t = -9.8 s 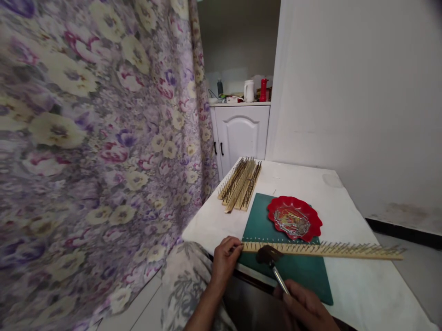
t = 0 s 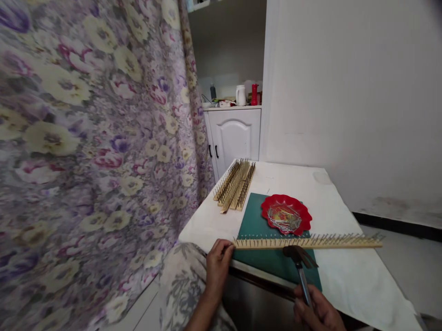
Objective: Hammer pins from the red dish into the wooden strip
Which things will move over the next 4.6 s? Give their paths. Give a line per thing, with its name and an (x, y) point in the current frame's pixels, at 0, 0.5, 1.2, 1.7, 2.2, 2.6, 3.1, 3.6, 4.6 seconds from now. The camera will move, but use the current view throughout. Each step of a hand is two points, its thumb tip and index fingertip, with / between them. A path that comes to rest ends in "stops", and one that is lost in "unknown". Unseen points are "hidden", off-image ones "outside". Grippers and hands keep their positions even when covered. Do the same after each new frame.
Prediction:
claw hammer with black grip: hidden hidden (256, 268) (241, 261) (240, 261) (256, 274) (360, 304) (379, 291) (368, 282)
wooden strip studded with pins: (307, 243) (306, 242) (302, 243) (295, 243) (294, 243) (296, 242) (295, 237) (301, 236) (305, 238)
left hand: (232, 245)/(234, 249) (231, 244)/(234, 248) (232, 243)/(235, 246) (231, 245)/(236, 245) (230, 245)/(234, 247) (232, 243)/(234, 245) (235, 242)/(231, 235) (238, 244)/(232, 234) (229, 257)/(226, 248)

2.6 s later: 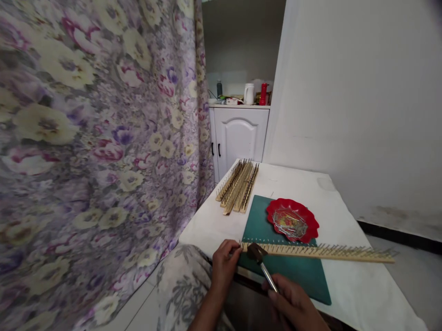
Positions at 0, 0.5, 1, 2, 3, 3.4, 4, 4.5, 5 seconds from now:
claw hammer with black grip: (273, 285) (375, 319) (393, 305) (380, 295) (418, 300) stops
wooden strip studded with pins: (314, 252) (312, 246) (317, 245) (322, 247) (322, 247) (322, 247) (322, 247) (321, 248) (325, 253)
left hand: (239, 248)/(241, 250) (242, 247)/(238, 239) (246, 249)/(238, 237) (235, 263)/(231, 252) (294, 252)/(272, 213) (299, 252)/(280, 212) (240, 260)/(235, 249) (245, 250)/(246, 240) (250, 255)/(247, 249)
right hand: (267, 290)/(264, 294) (369, 322)/(352, 303) (377, 302)/(359, 291) (366, 290)/(351, 282) (357, 264)/(377, 233) (360, 261)/(380, 232) (326, 298)/(315, 293) (312, 294)/(303, 287) (303, 270)/(295, 262)

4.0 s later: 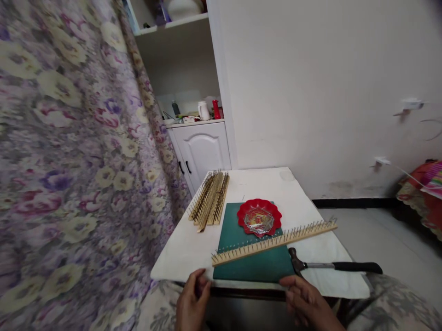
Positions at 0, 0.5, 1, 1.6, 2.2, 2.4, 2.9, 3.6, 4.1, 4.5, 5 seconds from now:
wooden strip studded with pins: (275, 242) (272, 242) (271, 247) (276, 251) (279, 208) (277, 205) (276, 202) (275, 208) (276, 208) (280, 206) (283, 207)
left hand: (212, 279)/(208, 269) (219, 267)/(219, 255) (221, 270)/(219, 265) (225, 284)/(222, 279) (256, 248)/(246, 250) (259, 240)/(251, 240) (254, 225)/(252, 232) (263, 235)/(255, 237) (273, 234)/(270, 238) (284, 231)/(281, 234) (289, 229)/(287, 237)
right hand: (286, 286)/(281, 285) (276, 287)/(272, 283) (266, 268)/(263, 262) (267, 260)/(265, 254) (275, 214)/(270, 208) (276, 209)/(271, 204) (274, 206)/(270, 203) (273, 210)/(270, 209) (274, 209)/(270, 210) (277, 204)/(275, 211) (278, 204)/(278, 212)

